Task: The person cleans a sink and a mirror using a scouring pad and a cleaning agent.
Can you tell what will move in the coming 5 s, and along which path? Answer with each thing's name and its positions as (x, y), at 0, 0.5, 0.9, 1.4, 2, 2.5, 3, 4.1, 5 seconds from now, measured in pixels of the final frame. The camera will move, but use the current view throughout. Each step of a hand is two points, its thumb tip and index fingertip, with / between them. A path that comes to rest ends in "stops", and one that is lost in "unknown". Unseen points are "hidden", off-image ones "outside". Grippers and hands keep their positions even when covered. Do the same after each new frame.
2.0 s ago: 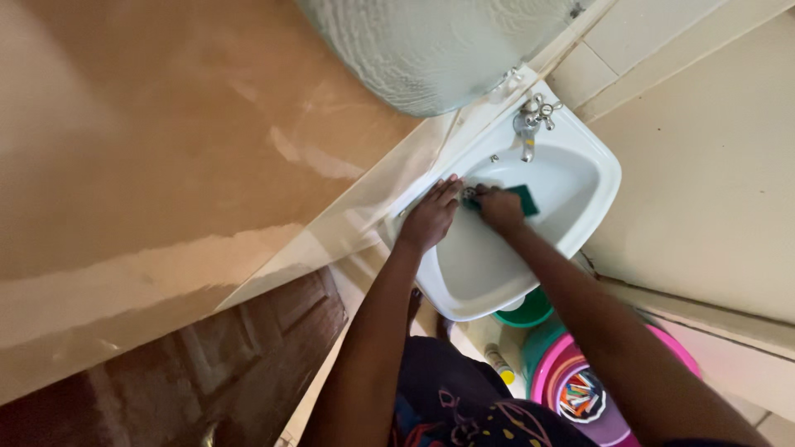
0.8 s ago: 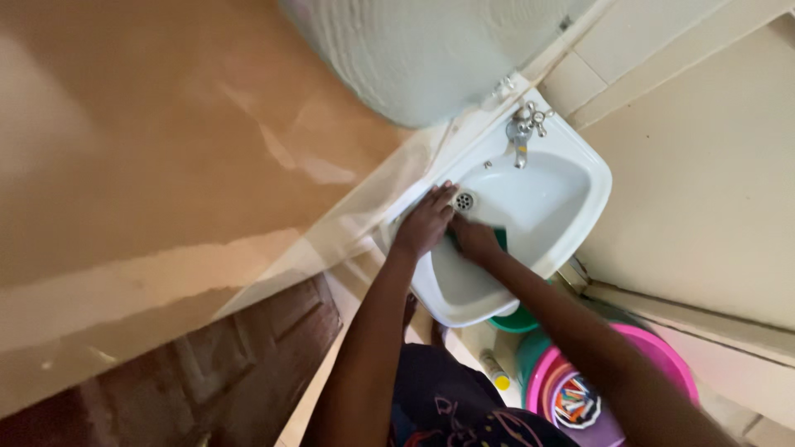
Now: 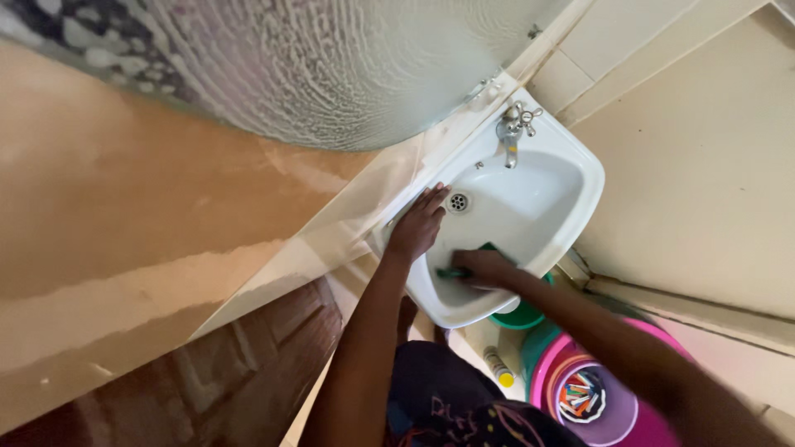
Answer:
green scouring pad: (478, 262) (506, 214) (476, 260) (530, 203) (543, 196) (537, 201) (473, 289) (453, 263) (522, 290)
right hand: (468, 252)/(460, 242) (476, 217)/(473, 208) (465, 246)/(459, 239) (502, 186)/(501, 180) (506, 205)/(508, 202) (504, 204)/(505, 192) (479, 246)/(477, 244) (441, 260)/(438, 251) (496, 297)/(486, 280)

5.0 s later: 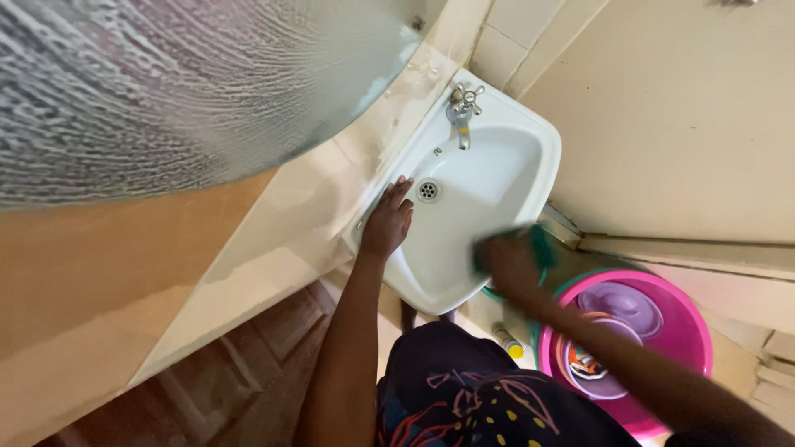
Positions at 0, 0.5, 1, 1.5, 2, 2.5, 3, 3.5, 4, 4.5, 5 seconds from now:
green scouring pad: (517, 251) (449, 300) (455, 273) (481, 236) (430, 223) (433, 200) (446, 179) (439, 205) (445, 193) (429, 202) (431, 248)
left hand: (411, 208)/(409, 208) (404, 209)/(401, 206) (400, 207)/(399, 203) (433, 276)/(425, 264) (386, 267)/(375, 246) (377, 262)/(373, 241) (370, 265)/(367, 245) (381, 252)/(378, 244) (381, 249)/(377, 243) (371, 256)/(369, 247) (365, 262)/(367, 251)
right hand: (492, 263)/(479, 248) (477, 274)/(493, 250) (475, 261)/(486, 231) (446, 228)/(446, 221) (411, 236)/(396, 224) (409, 227)/(394, 216) (407, 207)/(395, 199) (415, 228)/(403, 219) (412, 233)/(398, 226) (407, 220)/(393, 213) (419, 291)/(403, 282)

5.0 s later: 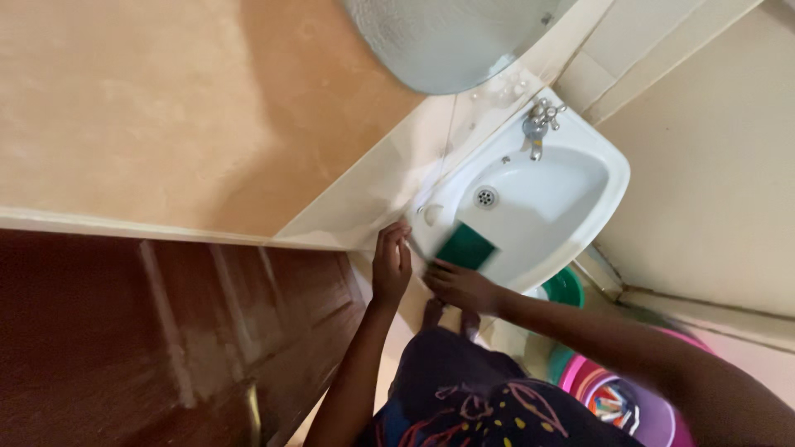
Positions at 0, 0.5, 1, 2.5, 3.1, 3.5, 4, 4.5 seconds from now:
green scouring pad: (461, 253) (466, 255) (468, 223) (453, 172) (480, 177) (509, 132) (482, 161) (484, 151)
left hand: (402, 242)/(406, 233) (404, 249)/(410, 235) (425, 235)/(429, 217) (425, 229)/(426, 207) (454, 224)/(451, 189) (455, 203)/(455, 178) (456, 202)/(459, 183) (445, 206)/(451, 186)
right hand: (439, 292)/(427, 279) (448, 299)/(435, 289) (453, 232)/(446, 222) (453, 170)/(471, 154) (483, 163)/(499, 161) (495, 151)/(520, 128) (489, 160)/(505, 135) (476, 167)/(487, 148)

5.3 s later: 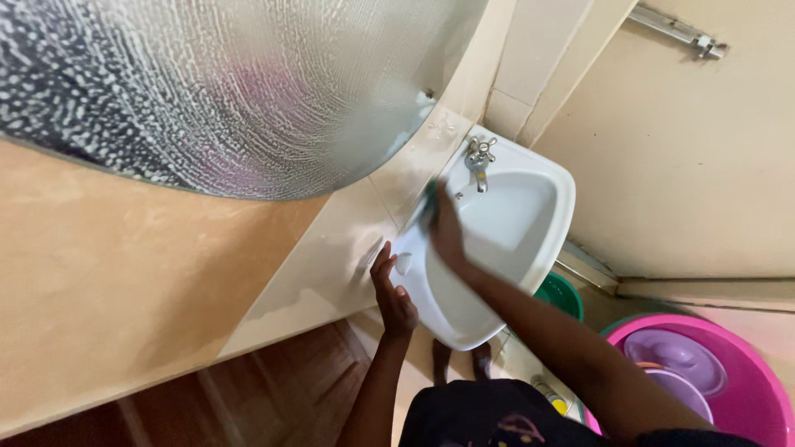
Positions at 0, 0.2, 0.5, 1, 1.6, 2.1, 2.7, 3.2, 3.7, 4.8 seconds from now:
green scouring pad: (430, 205) (431, 274) (430, 201) (426, 274) (515, 220) (475, 238) (522, 221) (496, 277) (474, 254) (519, 229)
left hand: (398, 286)/(392, 254) (410, 279)/(406, 252) (413, 274)/(411, 246) (411, 259)/(416, 239) (433, 257)/(442, 236) (434, 254)/(441, 236) (433, 257)/(441, 241) (434, 255)/(443, 237) (425, 258)/(442, 237) (423, 262)/(440, 240)
right hand: (429, 224)/(433, 195) (423, 273)/(417, 251) (430, 210)/(443, 186) (435, 258)/(442, 245) (496, 229)/(494, 209) (461, 241)/(459, 238) (489, 244)/(491, 241) (469, 279)/(469, 273) (451, 267)/(446, 262) (485, 252)/(482, 245)

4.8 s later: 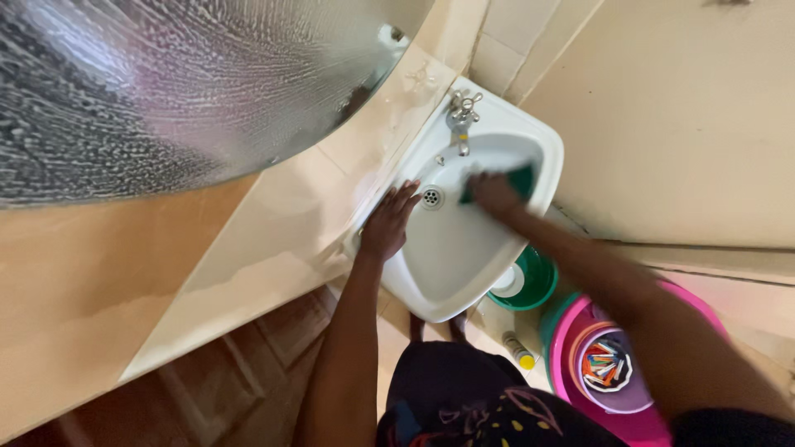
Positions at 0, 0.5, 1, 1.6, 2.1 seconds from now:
green scouring pad: (502, 186) (478, 159) (507, 115) (556, 164) (558, 155)
left hand: (399, 217)/(419, 195) (397, 216)/(416, 193) (394, 215)/(413, 194) (396, 213)/(414, 194) (488, 252)/(490, 241)
right hand: (465, 209)/(463, 202) (456, 176)/(454, 161) (487, 127)/(478, 114) (513, 173)/(518, 135) (530, 168)/(575, 137)

